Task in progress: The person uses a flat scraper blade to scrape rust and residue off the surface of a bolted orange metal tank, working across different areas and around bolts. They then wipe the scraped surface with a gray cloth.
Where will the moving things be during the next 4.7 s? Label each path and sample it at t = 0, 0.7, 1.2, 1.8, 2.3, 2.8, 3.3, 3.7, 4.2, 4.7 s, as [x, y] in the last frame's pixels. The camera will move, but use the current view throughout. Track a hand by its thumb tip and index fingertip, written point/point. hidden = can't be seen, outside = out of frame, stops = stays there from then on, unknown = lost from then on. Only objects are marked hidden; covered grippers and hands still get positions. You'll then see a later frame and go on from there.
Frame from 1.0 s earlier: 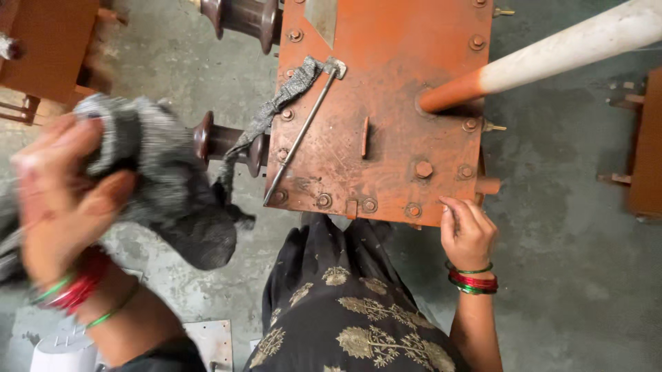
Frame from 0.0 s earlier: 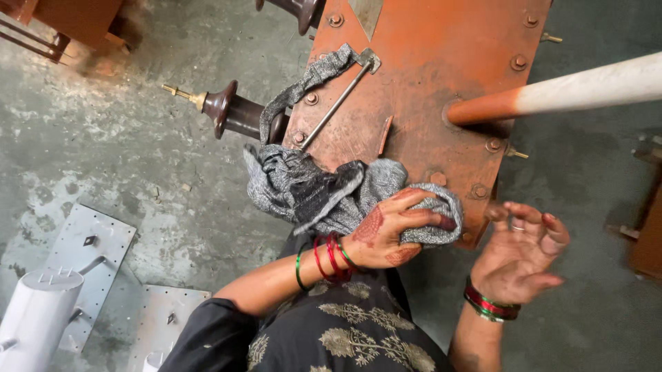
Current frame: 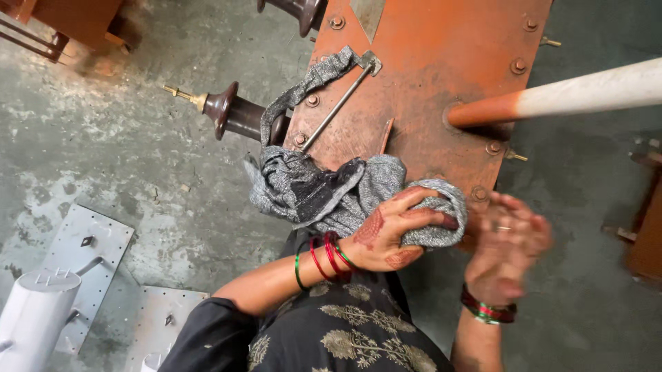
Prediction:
gray knitted cloth: [346, 194] [395, 217] [463, 139] [472, 346] [458, 199] [501, 335] [486, 169] [525, 219] [577, 136] [548, 136]
left hand: [422, 254]/[453, 227] [247, 198]/[265, 196] [335, 165]/[329, 128] [306, 241]/[317, 236] [328, 166]/[329, 141] [330, 163]/[330, 144] [313, 153]/[312, 148] [323, 147]/[322, 143] [310, 155]/[310, 150] [311, 154]/[311, 149]
right hand: [508, 294]/[527, 223] [447, 218]/[478, 196] [427, 120]/[433, 88] outside/[445, 347] [413, 193]/[422, 167] [548, 303]/[567, 290] [469, 161]/[506, 148] [592, 237]/[613, 217] outside [629, 152]/[643, 139]

